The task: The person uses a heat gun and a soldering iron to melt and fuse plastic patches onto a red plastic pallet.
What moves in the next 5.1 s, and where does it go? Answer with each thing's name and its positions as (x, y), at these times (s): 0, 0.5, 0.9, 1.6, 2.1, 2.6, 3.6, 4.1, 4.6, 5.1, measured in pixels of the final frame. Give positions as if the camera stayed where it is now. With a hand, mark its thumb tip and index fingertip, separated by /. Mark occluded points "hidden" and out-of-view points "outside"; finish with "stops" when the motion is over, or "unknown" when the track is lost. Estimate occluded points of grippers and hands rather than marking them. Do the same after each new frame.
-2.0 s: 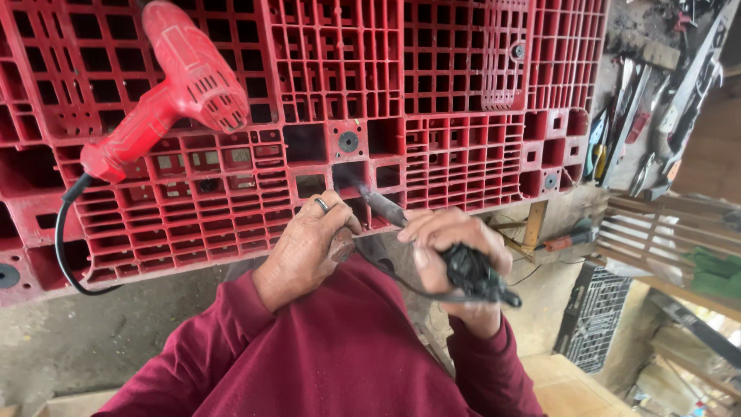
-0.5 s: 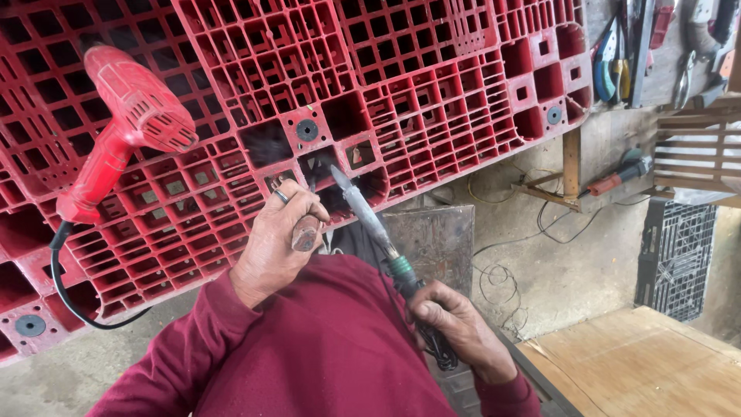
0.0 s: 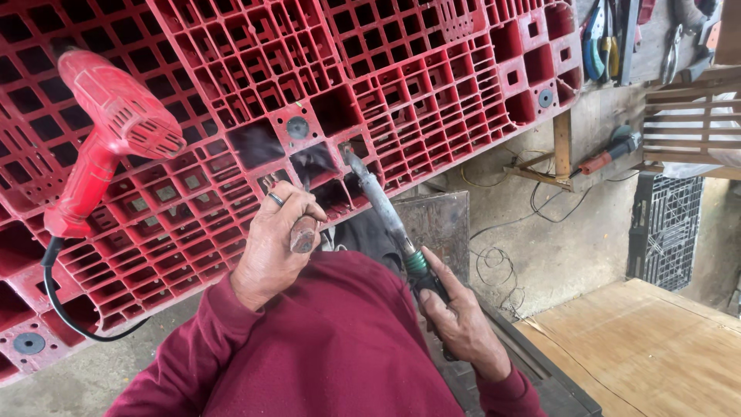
green-handled soldering iron: (402, 239) (390, 240) (399, 243) (404, 238) (391, 226) (418, 220) (397, 232) (404, 234) (421, 227) (502, 175)
long brown-handled screwdriver: (304, 228) (302, 223) (302, 224) (297, 233) (298, 230) (297, 226) (292, 210) (259, 198) (249, 205) (424, 155)
left hand: (313, 229)/(319, 215) (316, 223)/(319, 212) (315, 225)/(318, 212) (313, 227)/(318, 216) (312, 228)/(316, 214) (311, 228)/(315, 212) (307, 215)/(308, 202) (287, 216)/(275, 201) (273, 240)/(233, 232) (408, 246)/(427, 226)
right hand: (427, 296)/(426, 249) (417, 295)/(415, 248) (430, 300)/(424, 246) (472, 290)/(420, 249) (451, 276)/(402, 236) (465, 283)/(444, 232) (430, 281)/(422, 237) (433, 280)/(427, 240) (440, 279)/(444, 237) (481, 233)/(475, 204)

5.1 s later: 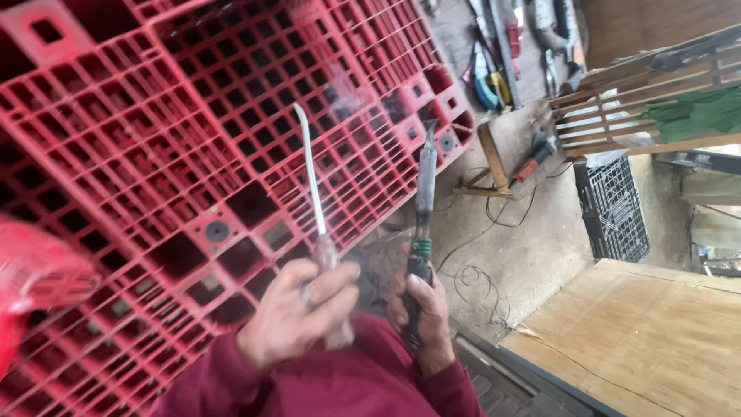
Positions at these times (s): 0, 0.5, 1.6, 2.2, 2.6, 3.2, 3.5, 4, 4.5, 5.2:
green-handled soldering iron: (423, 220) (464, 123) (483, 47) (501, 5) (506, 10) (499, 24) (423, 98) (332, 184) (323, 178) (331, 170)
long brown-handled screwdriver: (323, 237) (437, 144) (441, 86) (462, 110) stops
small grey cloth wad: hidden hidden outside outside outside (473, 15) (408, 121) (311, 272) (263, 264) (296, 264)
left hand: (342, 316)/(351, 297) (447, 209)/(461, 185) (466, 113)/(462, 110) outside outside (477, 18)/outside (413, 128)/(394, 113) (324, 271)/(300, 267) (288, 276)/(282, 274) (290, 274)/(290, 265)
right hand: (416, 281)/(408, 251) (451, 165)/(455, 150) (485, 80)/(486, 66) (499, 32)/(489, 26) (506, 39)/(493, 38) (517, 63)/(497, 62) (457, 136)/(435, 125) (379, 212)/(360, 205) (369, 209)/(351, 195) (372, 203)/(353, 187)

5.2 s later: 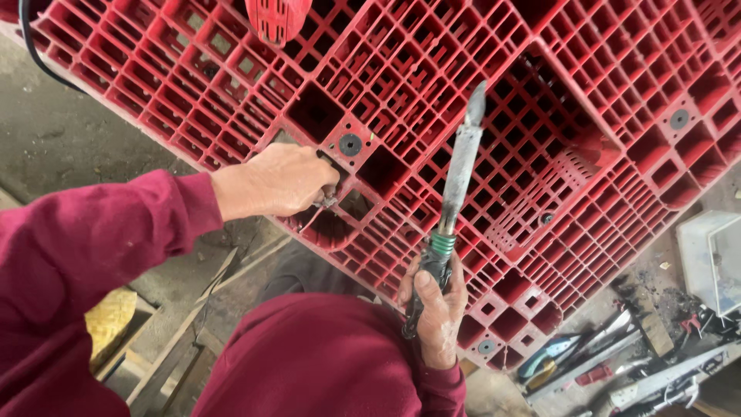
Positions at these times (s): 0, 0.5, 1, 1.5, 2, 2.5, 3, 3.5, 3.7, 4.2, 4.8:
red heat gun: (276, 17) (276, 17) (276, 17) (276, 17) (276, 17) (276, 17) (276, 17) (276, 17) (276, 17) (276, 17) (305, 7)
green-handled soldering iron: (448, 218) (425, 218) (412, 224) (396, 254) (446, 262) (435, 267) (446, 271) (469, 256) (459, 256) (444, 261) (408, 276)
small grey cloth wad: (326, 197) (261, 129) (311, 188) (300, 113) (307, 116) (330, 134) (324, 135) (314, 141) (304, 137) (427, 226) (428, 274)
left hand: (315, 192)/(324, 190) (239, 127)/(247, 127) (301, 216)/(310, 197) (291, 125)/(289, 110) (298, 126)/(296, 117) (316, 140)/(312, 135) (308, 140)/(305, 138) (307, 150)/(303, 145) (296, 145)/(290, 140) (412, 229)/(427, 223) (273, 28)/outside
right hand: (423, 274)/(430, 246) (415, 279)/(419, 246) (407, 291)/(414, 255) (407, 316)/(423, 264) (404, 298)/(417, 290) (387, 274)/(407, 269) (400, 273)/(421, 265) (416, 262)/(439, 256) (409, 270)/(426, 263) (392, 276)/(408, 273) (357, 298)/(382, 275)

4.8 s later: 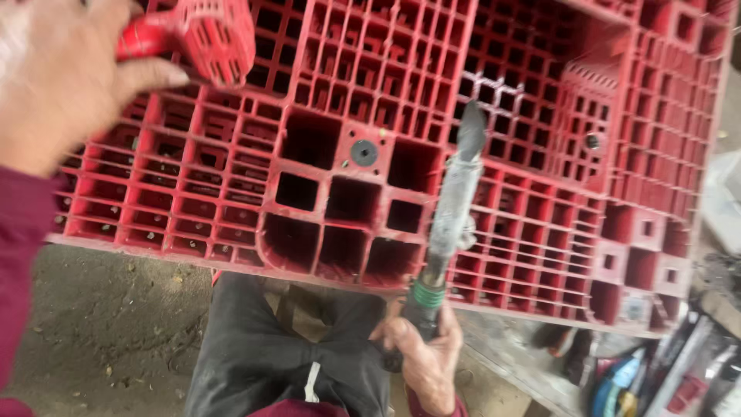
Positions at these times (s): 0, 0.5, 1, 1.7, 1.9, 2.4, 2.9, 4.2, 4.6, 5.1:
red heat gun: (206, 32) hidden hidden (279, 357) (280, 364) (296, 341) (294, 348) (307, 336) (309, 336) (300, 341)
green-handled soldering iron: (435, 266) (437, 340) (419, 352) (389, 342) (386, 334) (393, 320) (427, 302) (434, 303) (434, 305) (433, 310)
left hand: (179, 78)/(121, 23) (176, 236)/(161, 194) (181, 327)/(174, 289) (263, 399)/(257, 373) outside/(256, 394) (284, 390)/(273, 362) (286, 395)/(274, 365) (292, 377)/(282, 358) (293, 373)/(283, 355) (287, 377)/(273, 357)
right hand: (397, 321)/(408, 286) (377, 388)/(401, 333) (369, 399)/(391, 351) (352, 389)/(369, 350) (348, 385)/(366, 350) (367, 360)/(378, 335) (411, 329)/(423, 315) (412, 332)/(425, 307) (411, 335)/(424, 309) (406, 340)/(423, 310)

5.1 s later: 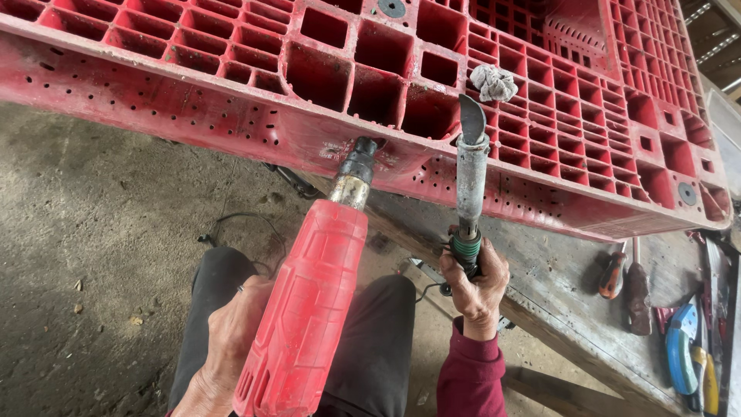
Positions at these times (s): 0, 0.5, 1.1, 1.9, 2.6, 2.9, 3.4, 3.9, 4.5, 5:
red heat gun: (310, 292) (315, 296) (315, 307) (324, 314) (321, 328) (325, 327) (322, 325) (348, 313) (343, 315) (340, 317)
green-handled soldering iron: (469, 218) (466, 215) (432, 216) (430, 218) (428, 222) (433, 219) (436, 218) (433, 211) stops
left hand: (301, 320)/(283, 287) (308, 329)/(291, 291) (295, 330)/(286, 304) (290, 335)/(281, 327) (295, 359)/(285, 337) (301, 357)/(291, 336) (303, 355)/(291, 329) (316, 341)/(302, 326) (315, 344)/(304, 324) (315, 347)/(306, 326)
right hand: (443, 256)/(456, 229) (444, 255)/(454, 228) (434, 252)/(443, 228) (429, 255)/(439, 239) (432, 258)/(439, 241) (431, 254)/(444, 240) (434, 254)/(446, 241) (432, 249)/(437, 235) stops

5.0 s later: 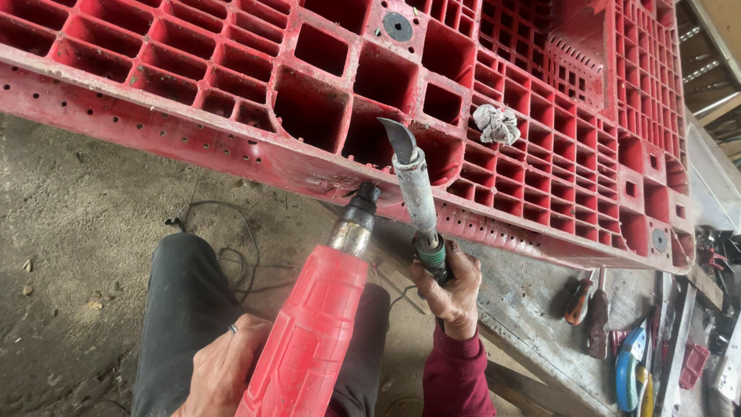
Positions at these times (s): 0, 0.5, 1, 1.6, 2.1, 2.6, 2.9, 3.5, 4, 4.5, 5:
red heat gun: (310, 328) (304, 328) (304, 330) (304, 331) (307, 332) (307, 332) (299, 331) stops
left hand: (281, 357)/(274, 333) (276, 355)/(270, 330) (275, 356)/(270, 330) (274, 363)/(268, 334) (273, 364)/(267, 333) (274, 364)/(266, 334) (272, 360)/(263, 334) (270, 357)/(257, 336) (266, 356)/(252, 332) (264, 359)/(250, 334) (271, 361)/(255, 332)

